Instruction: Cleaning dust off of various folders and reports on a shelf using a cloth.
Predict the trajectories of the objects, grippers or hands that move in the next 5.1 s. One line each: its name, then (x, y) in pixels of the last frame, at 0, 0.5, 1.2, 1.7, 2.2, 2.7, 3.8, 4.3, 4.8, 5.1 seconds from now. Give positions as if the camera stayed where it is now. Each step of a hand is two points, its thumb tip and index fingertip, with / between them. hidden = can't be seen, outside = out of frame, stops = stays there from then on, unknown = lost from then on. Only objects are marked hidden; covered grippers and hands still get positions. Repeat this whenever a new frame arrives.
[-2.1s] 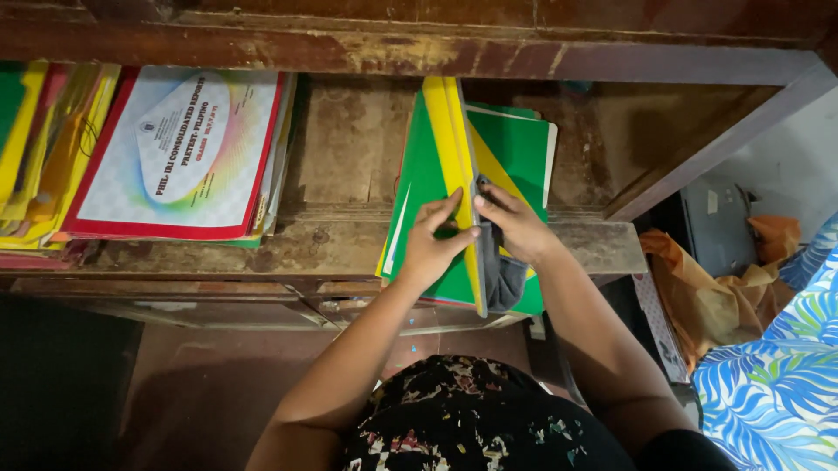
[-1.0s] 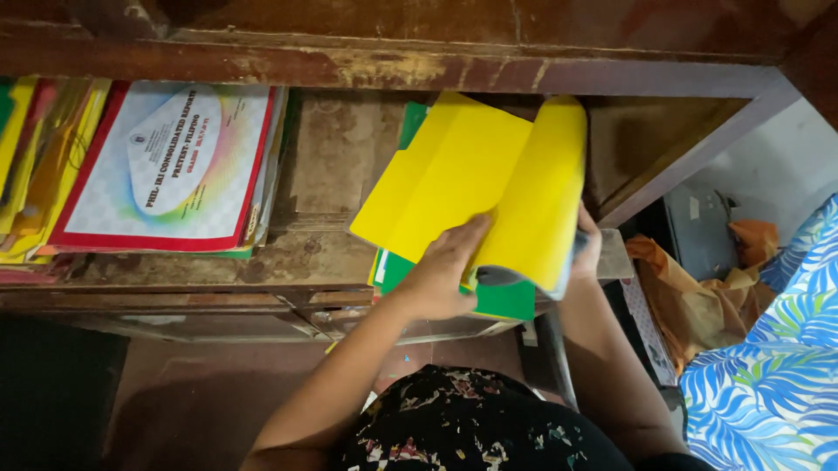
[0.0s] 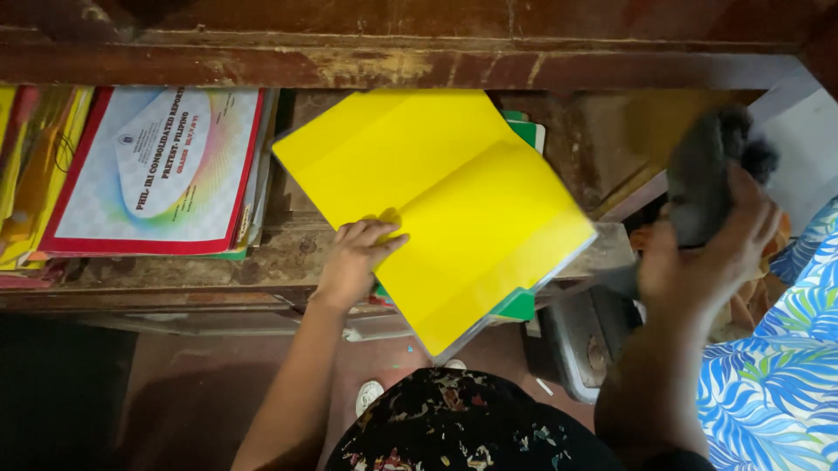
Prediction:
yellow folder: (439, 203) (438, 200) (435, 201) (431, 200) (474, 222) (454, 234) (487, 252) (491, 252) (431, 232) (397, 213)
gray cloth: (714, 170) (534, 202) (534, 149) (426, 196) (421, 216) (440, 189) (430, 173) (477, 169) (515, 184) (515, 182)
left hand: (366, 255)/(405, 236) (371, 267)/(414, 246) (361, 267)/(408, 246) (372, 264)/(409, 252) (468, 318)/(487, 300) (365, 206)/(325, 175) (363, 253)/(347, 238) (384, 248)/(380, 237) (328, 182)/(313, 161) (329, 178)/(317, 116)
right hand: (665, 212)/(733, 170) (495, 217)/(498, 208) (491, 155)/(504, 146) (400, 228)/(386, 214) (403, 252)/(387, 239) (399, 209)/(402, 197) (392, 200)/(389, 176) (429, 184)/(436, 167) (478, 182)/(486, 146) (510, 179)/(533, 152)

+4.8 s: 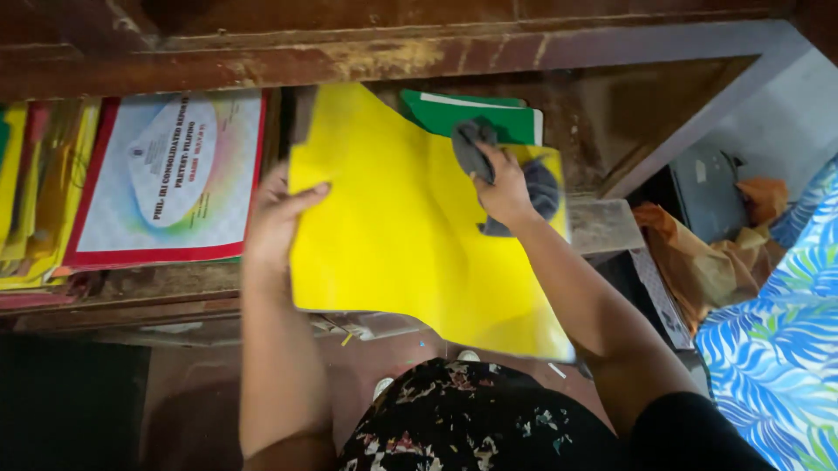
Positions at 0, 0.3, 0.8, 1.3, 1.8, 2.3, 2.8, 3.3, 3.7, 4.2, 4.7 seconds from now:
yellow folder: (432, 229) (399, 210) (444, 220) (420, 207) (413, 200) (406, 193) (392, 201) (386, 207) (371, 206) (330, 195) (187, 205)
gray cloth: (508, 177) (508, 176) (558, 215) (487, 249) (538, 210) (555, 182) stops
left hand: (332, 188)/(316, 169) (335, 181)/(319, 126) (486, 230)/(485, 204) (411, 226)/(403, 205) (357, 224)/(352, 207) (345, 220)/(330, 197) (325, 232)/(314, 208) (313, 235)/(309, 210) (292, 244)/(292, 228) (231, 225)/(228, 205) (41, 229)/(41, 202)
right hand: (473, 179)/(477, 143) (503, 171)/(522, 145) (556, 199)/(582, 161) (455, 279)/(466, 222) (514, 214)/(522, 184) (472, 214)/(493, 180) (453, 232)/(464, 193) (452, 209)/(444, 176) (439, 203)/(427, 172) (390, 208)/(392, 162) (250, 203)/(245, 146)

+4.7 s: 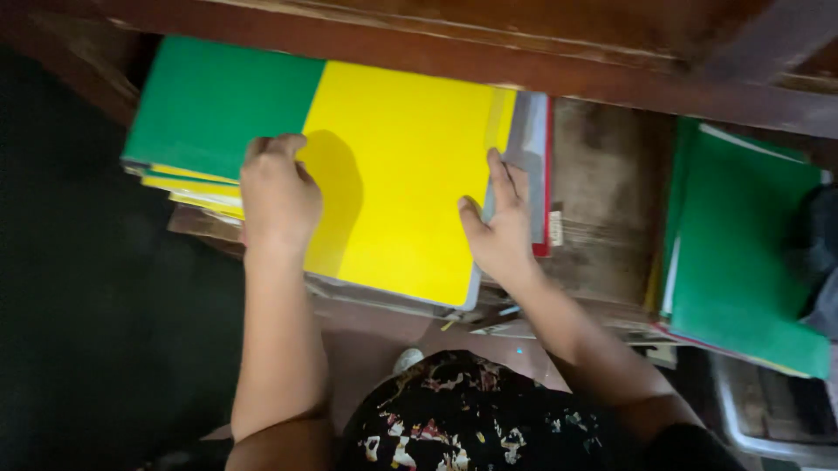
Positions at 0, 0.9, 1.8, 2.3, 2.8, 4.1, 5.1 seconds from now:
yellow folder: (399, 181) (265, 109) (269, 114) (262, 113) (262, 113) hidden hidden
green folder: (746, 249) (746, 249) (746, 249) (746, 249) (746, 249) (727, 278) (729, 279)
gray cloth: (820, 255) (820, 255) (820, 255) (820, 255) (820, 255) outside (791, 216)
left hand: (293, 169)/(302, 145) (185, 86)/(160, 61) (199, 93)/(168, 74) (279, 136)/(247, 84) (430, 211)/(432, 153) (652, 322)/(637, 254) (632, 286)/(633, 261)
right hand: (468, 201)/(495, 149) (308, 111)/(342, 62) (307, 116)/(320, 74) (310, 162)/(322, 112) (444, 205)/(459, 155) (818, 297)/(837, 272) (734, 207)/(741, 190)

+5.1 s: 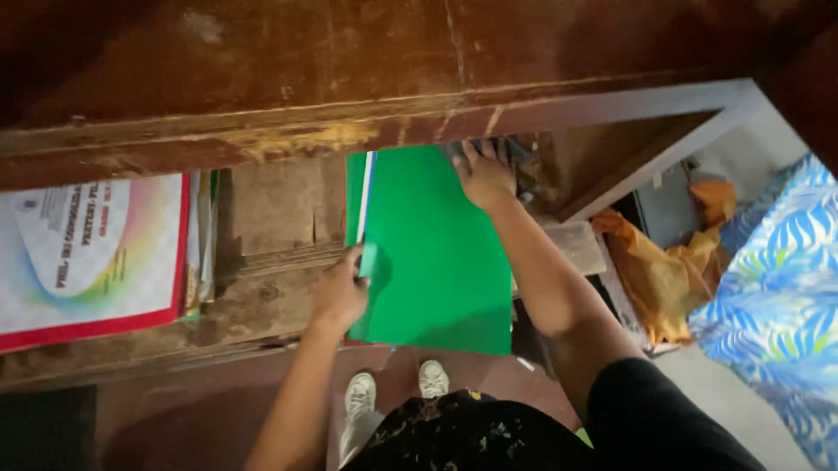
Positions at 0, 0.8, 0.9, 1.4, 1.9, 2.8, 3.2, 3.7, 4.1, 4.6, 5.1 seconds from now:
green folder: (435, 246) (437, 238) (426, 230) (424, 241) (416, 254) (426, 260) (418, 261) (411, 255) (409, 259) (403, 249) (408, 248)
gray cloth: (495, 160) (434, 193) (414, 248) (412, 246) (477, 275) (526, 311) (526, 318) (480, 293) (505, 265) (467, 192) (367, 205)
left hand: (364, 280)/(363, 252) (359, 268)/(354, 242) (352, 270)/(343, 244) (345, 271)/(350, 251) (339, 284)/(345, 263) (351, 298)/(348, 262) (411, 366)/(426, 293) (405, 296)/(400, 279) (373, 286)/(362, 271) (363, 292)/(353, 281) (360, 288)/(351, 282)
right hand: (456, 164)/(463, 143) (412, 223)/(405, 201) (398, 278)/(388, 250) (399, 263)/(400, 237) (462, 288)/(455, 263) (557, 294)/(541, 284) (539, 294)/(514, 266) (519, 286)/(496, 266) (505, 261)/(526, 217) (446, 222)/(446, 199) (379, 233)/(366, 224)

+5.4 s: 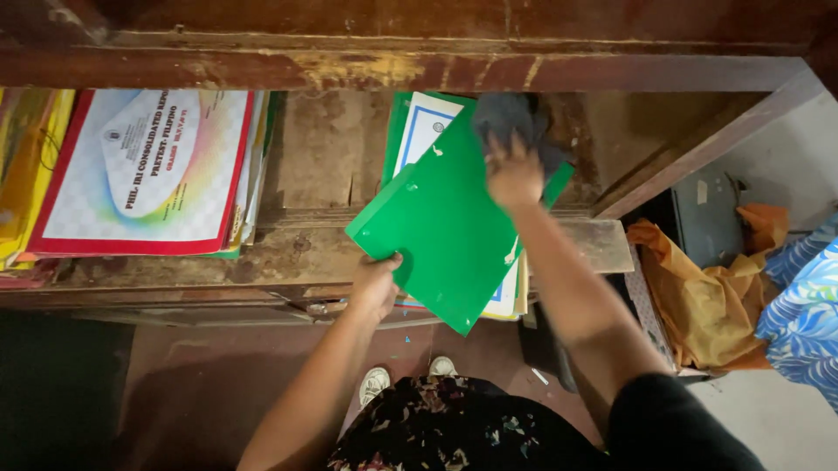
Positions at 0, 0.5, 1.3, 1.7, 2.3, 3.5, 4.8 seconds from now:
green folder: (456, 212) (447, 208) (462, 200) (460, 201) (484, 226) (462, 219) (334, 164)
gray cloth: (513, 131) (526, 153) (476, 213) (467, 252) (549, 307) (517, 261) (354, 196)
left hand: (410, 250)/(401, 245) (405, 246)/(398, 239) (398, 236)/(402, 230) (395, 259)/(395, 252) (464, 324)/(502, 296) (401, 265)/(394, 238) (226, 254)/(218, 208)
right hand: (487, 160)/(488, 137) (498, 181)/(502, 161) (456, 257)/(449, 229) (454, 300)/(451, 272) (550, 246)/(545, 228) (497, 287)/(521, 262) (357, 245)/(389, 192)

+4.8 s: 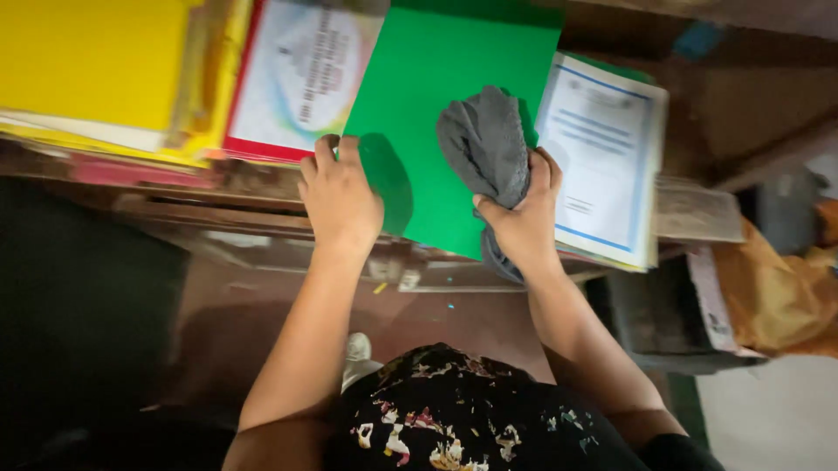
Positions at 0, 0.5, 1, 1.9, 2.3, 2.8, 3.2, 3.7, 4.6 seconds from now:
green folder: (443, 124) (289, 109) (186, 78) (140, 40) (140, 49) stops
gray cloth: (487, 154) (305, 117) (200, 62) (104, 75) (129, 85) (141, 93) (131, 95) (289, 94) (561, 162)
left hand: (352, 194)/(353, 147) (175, 169)/(153, 126) (26, 115)/(1, 67) (18, 75)/outside (69, 136)/(15, 45) (154, 169)/(68, 95) (166, 171)/(71, 111) (303, 183)/(234, 75) (527, 222)/(508, 150)
right hand: (480, 204)/(524, 154) (312, 173)/(345, 109) (214, 114)/(246, 51) (163, 170)/(117, 60) (122, 156)/(121, 93) (163, 164)/(132, 99) (173, 158)/(143, 117) (330, 166)/(314, 128) (573, 206)/(575, 164)

